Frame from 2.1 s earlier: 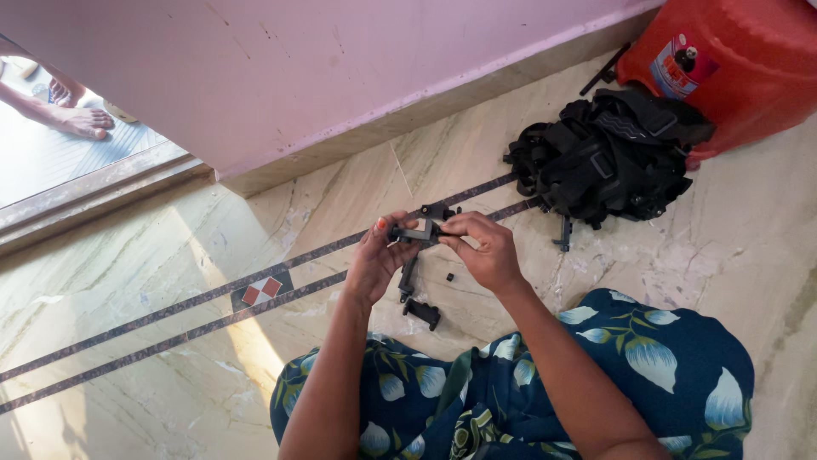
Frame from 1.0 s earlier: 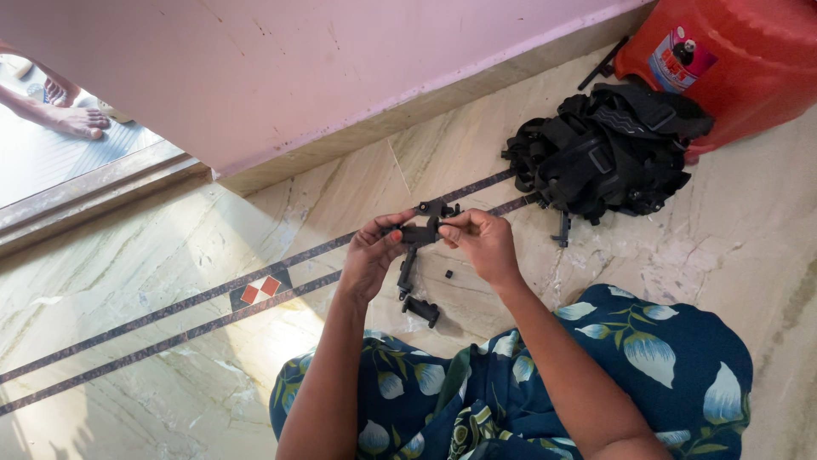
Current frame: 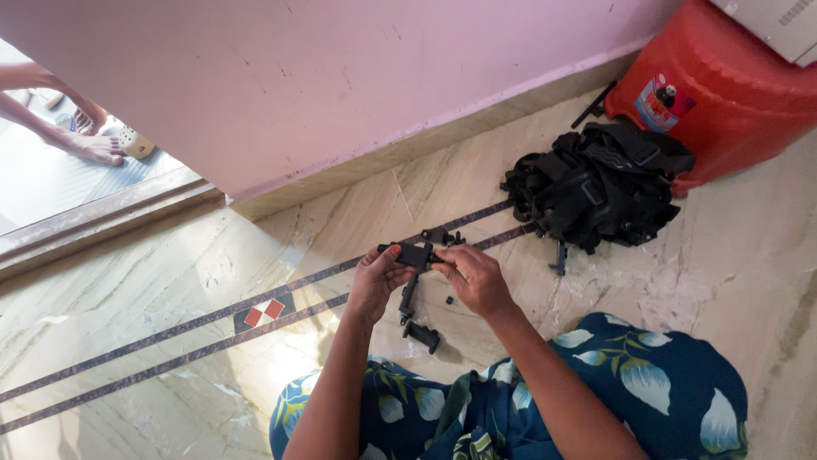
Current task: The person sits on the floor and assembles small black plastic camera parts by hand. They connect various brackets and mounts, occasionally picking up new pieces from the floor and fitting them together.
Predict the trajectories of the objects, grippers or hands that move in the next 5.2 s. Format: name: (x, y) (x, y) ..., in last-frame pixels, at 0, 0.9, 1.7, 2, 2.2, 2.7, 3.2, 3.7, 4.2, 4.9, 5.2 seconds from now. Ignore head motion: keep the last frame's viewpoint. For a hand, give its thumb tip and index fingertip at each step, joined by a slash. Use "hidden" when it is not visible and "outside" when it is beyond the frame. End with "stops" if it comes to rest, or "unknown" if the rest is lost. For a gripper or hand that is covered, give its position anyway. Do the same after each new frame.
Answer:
black phone clamp: (410, 256) (417, 260) (440, 257) (431, 281) stops
black phone clamp: (435, 235) (435, 235) (435, 235) (435, 235) (435, 235) (435, 235) (435, 235) (435, 235) (440, 244) (373, 237) (388, 238)
round black mount adapter: hidden hidden hidden hidden hidden (429, 303) (429, 303) (449, 295) (444, 278) (427, 223) (405, 233)
round black mount adapter: (430, 257) hidden hidden (487, 274) stops
black L-shaped bracket: hidden hidden hidden (456, 249) (454, 259) (462, 236) (417, 265) (428, 289) (440, 312) stops
left hand: (391, 249)/(398, 251) (402, 255)/(406, 253) (333, 237)/(348, 221) (398, 264)/(373, 252) (402, 267)/(380, 251) (416, 275)/(404, 261) (425, 270)/(430, 257) (411, 291)/(408, 267) (416, 274)/(404, 255) (362, 245)/(372, 238) (378, 250)/(395, 236)
right hand: (435, 267)/(440, 253) (437, 270)/(443, 268) (457, 265)/(455, 277) (444, 288)/(451, 287) (450, 277)/(460, 261) (476, 244)/(470, 244) (433, 279)/(434, 273) (464, 284)/(465, 286) (440, 255)/(450, 241) (468, 221)/(462, 213) (443, 243)/(436, 234)

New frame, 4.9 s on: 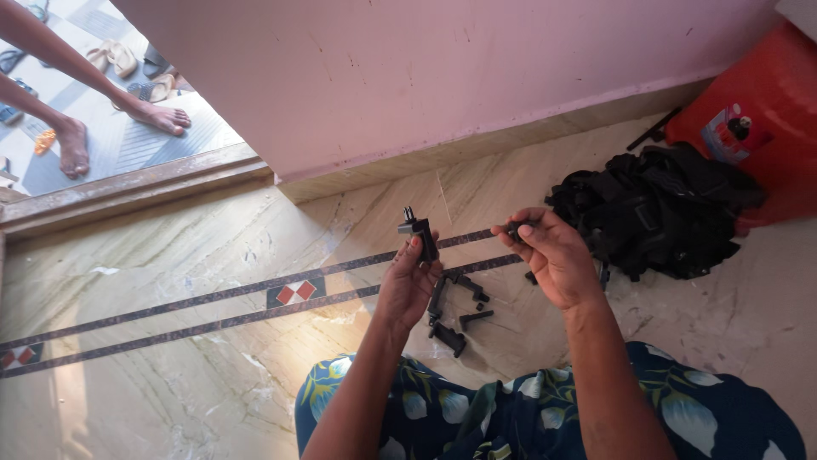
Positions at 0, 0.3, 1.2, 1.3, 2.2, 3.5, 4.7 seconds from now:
black phone clamp: (421, 236) (450, 231) (440, 236) (440, 236) (435, 242) (448, 244) (463, 230)
round black mount adapter: (514, 231) (506, 240) (471, 220) (469, 222) (467, 232) (476, 248) (493, 239)
left hand: (412, 243)/(421, 237) (431, 250)/(448, 238) (442, 261)/(433, 256) (443, 261)/(435, 256) (444, 258)/(435, 261) (449, 263)/(439, 251) (436, 262)/(436, 231)
right hand: (525, 230)/(519, 222) (500, 250)/(493, 241) (475, 278)/(478, 261) (475, 279)/(478, 260) (489, 261)/(488, 249) (488, 247)/(483, 278) (481, 253)/(486, 257)

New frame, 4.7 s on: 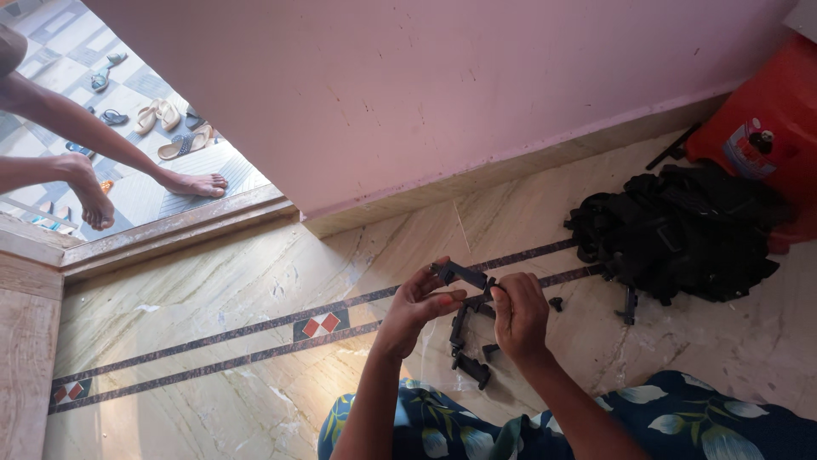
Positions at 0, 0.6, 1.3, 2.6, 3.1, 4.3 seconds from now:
black phone clamp: (463, 275) (459, 283) (452, 286) (430, 278) (440, 283) (455, 309)
round black mount adapter: (492, 286) (489, 292) (480, 299) (458, 291) (465, 293) hidden
left hand: (447, 297)/(448, 264) (438, 285)/(447, 263) (434, 287)/(442, 258) (395, 267)/(414, 261) (425, 271)/(435, 256) (455, 325)/(449, 309)
right hand: (492, 287)/(498, 291) (495, 291)/(494, 302) (478, 308)/(483, 294) (460, 293)/(453, 305) (472, 289)/(467, 307) (468, 299)/(475, 305)

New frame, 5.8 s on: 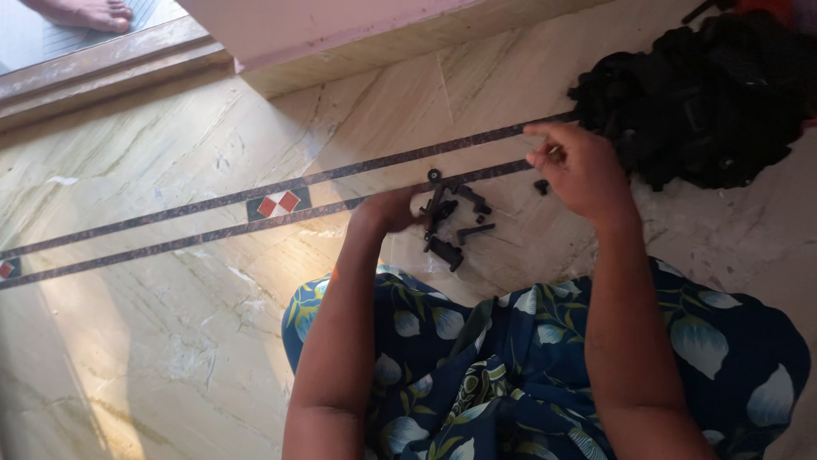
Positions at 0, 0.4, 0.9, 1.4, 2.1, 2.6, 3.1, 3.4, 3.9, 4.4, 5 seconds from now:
black phone clamp: (471, 198) (471, 198) (492, 221) (507, 157) (530, 185) hidden hidden hidden (549, 201) hidden hidden
round black mount adapter: (541, 187) (529, 198) (519, 207) (572, 147) (596, 202) (601, 198) (621, 209) (613, 257) (673, 218) (620, 220) (600, 224)
left hand: (432, 227)/(436, 181) (464, 243)/(463, 212) (473, 224)/(482, 209) (471, 152)/(472, 153) (490, 186)/(489, 155) (495, 196)/(500, 195) (526, 231)/(531, 251) (537, 248)/(537, 267) (473, 173)/(481, 149) (526, 213)/(547, 163) (537, 225)/(541, 169)
right hand: (532, 159)/(534, 128) (520, 222)/(523, 219) (518, 218)/(515, 198) (566, 154)/(566, 131) (580, 217)/(601, 188) (590, 214)/(614, 192) (604, 223)/(624, 198) (606, 264)/(626, 245) (656, 217)/(668, 186) (587, 234)/(606, 221) (577, 235)/(594, 226)

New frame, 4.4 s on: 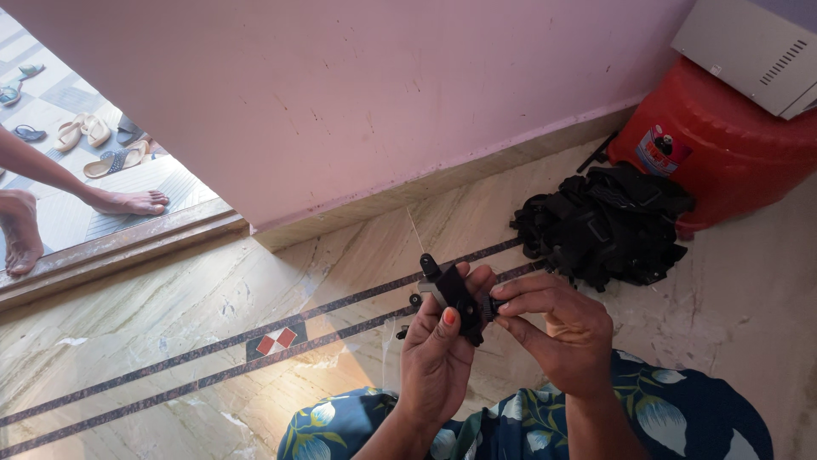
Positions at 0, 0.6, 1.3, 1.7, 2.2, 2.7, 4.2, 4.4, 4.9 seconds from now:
black phone clamp: (454, 299) (452, 303) (447, 297) (443, 291) (440, 288) (433, 284) (440, 287) (441, 287) (434, 285)
round black mount adapter: (492, 305) (483, 309) (474, 304) (465, 298) (459, 295) (453, 292) (462, 296) (469, 296) (457, 293)
left hand: (448, 309)/(462, 270) (458, 317)/(460, 274) (461, 311)/(455, 272) (453, 300)/(450, 267) (446, 294)/(448, 265) (438, 290)/(443, 265) (447, 299)/(446, 264) (445, 298)/(447, 266) (439, 293)/(442, 262)
right hand: (500, 319)/(506, 308) (493, 321)/(499, 312) (485, 316)/(487, 311) (475, 309)/(475, 300) (470, 306)/(468, 299) (467, 305)/(462, 283) (472, 309)/(471, 291) (483, 306)/(483, 274) (475, 298)/(470, 286)

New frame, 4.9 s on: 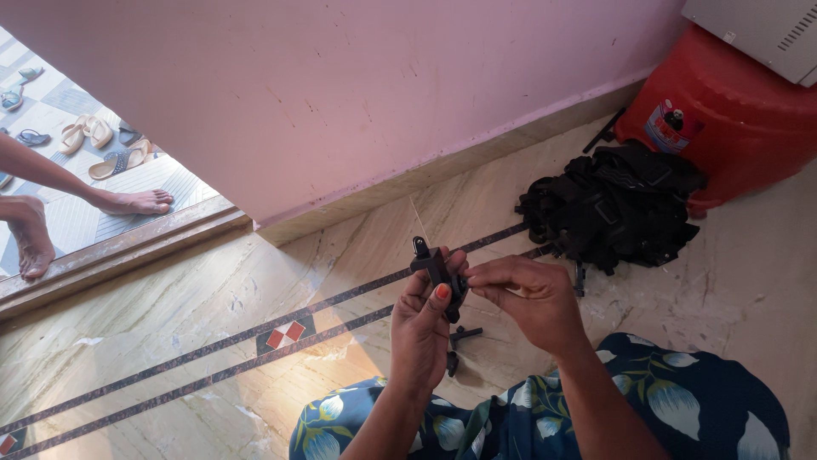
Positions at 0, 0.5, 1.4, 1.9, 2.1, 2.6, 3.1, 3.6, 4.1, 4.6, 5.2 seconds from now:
black phone clamp: (437, 277) (436, 275) (445, 279) (440, 274) (436, 273) (442, 287) (452, 283) (448, 289) (429, 298) (438, 307) (442, 299)
black L-shaped bracket: (466, 335) (466, 335) (466, 335) (466, 335) (466, 335) (466, 335) (466, 335) (466, 335) (445, 348) (450, 337) (506, 330)
left hand: (442, 285)/(444, 253) (439, 282)/(443, 253) (452, 291)/(458, 262) (445, 287)/(448, 260) (445, 289)/(440, 256) (414, 287)/(449, 261) (447, 327)/(445, 255) (451, 309)/(443, 262) (429, 311)/(425, 284) (429, 316)/(439, 295) (433, 303)/(434, 298)
right hand: (479, 289)/(474, 277) (479, 281)/(477, 259) (467, 298)/(472, 286) (467, 282)/(463, 283) (466, 274)/(461, 289) (469, 288)/(474, 278) (473, 289)/(477, 280) (461, 286)/(468, 285) (461, 344)/(448, 337) (460, 333)/(450, 319) (503, 317)/(503, 307)

